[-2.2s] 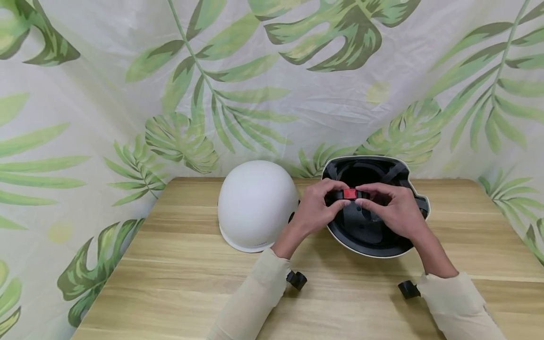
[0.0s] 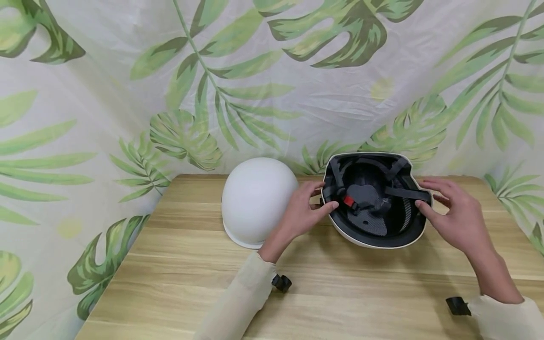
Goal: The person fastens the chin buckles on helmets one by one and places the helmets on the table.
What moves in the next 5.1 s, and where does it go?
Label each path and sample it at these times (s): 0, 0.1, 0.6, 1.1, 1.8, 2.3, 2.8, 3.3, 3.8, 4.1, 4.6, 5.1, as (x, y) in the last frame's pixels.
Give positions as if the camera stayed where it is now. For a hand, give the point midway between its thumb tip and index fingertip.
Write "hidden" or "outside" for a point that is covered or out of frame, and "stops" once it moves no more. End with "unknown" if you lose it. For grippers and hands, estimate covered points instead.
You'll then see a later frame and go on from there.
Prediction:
white helmet with black lining and red chin buckle: (376, 200) (375, 200) (377, 201) (378, 200) (376, 201) (375, 201) (375, 202) (371, 201) (368, 201) (367, 201) stops
right hand: (405, 193) (407, 193) (408, 195) (410, 196) (405, 201) (403, 201) (402, 203) (397, 205) (395, 210) (395, 209) (393, 213) (393, 214)

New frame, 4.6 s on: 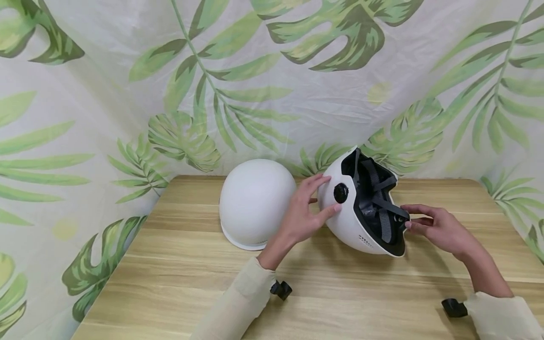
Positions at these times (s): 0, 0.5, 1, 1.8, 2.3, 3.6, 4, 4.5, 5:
right hand: (390, 215) (390, 216) (384, 217) (382, 222) (380, 224) (380, 194) (370, 182) (360, 180) (357, 176)

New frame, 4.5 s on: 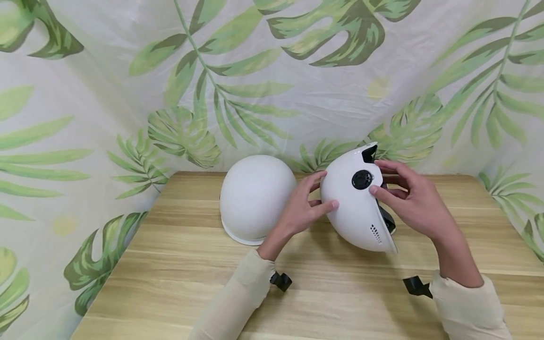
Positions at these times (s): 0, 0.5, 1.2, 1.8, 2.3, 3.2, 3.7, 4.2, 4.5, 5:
white helmet with black lining and red chin buckle: (358, 198) (358, 198) (358, 197) (361, 195) (365, 196) (365, 196) (370, 197) (371, 200) stops
left hand: (321, 186) (321, 186) (317, 177) (313, 177) (313, 179) (315, 180) (320, 186) (322, 186) stops
right hand: (360, 176) (356, 172) (372, 165) (386, 164) (395, 165) (399, 174) (392, 171) (392, 174) stops

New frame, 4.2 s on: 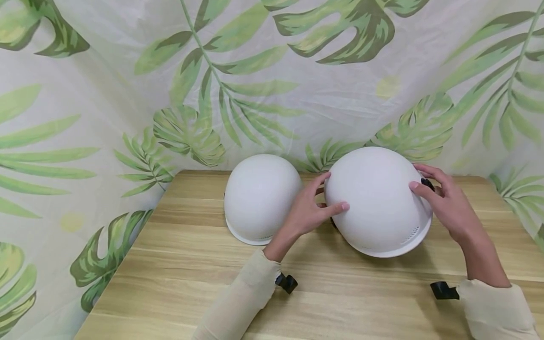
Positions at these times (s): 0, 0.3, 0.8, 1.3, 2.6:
right hand: (401, 175) (399, 177) (398, 177) (397, 179) (389, 183)

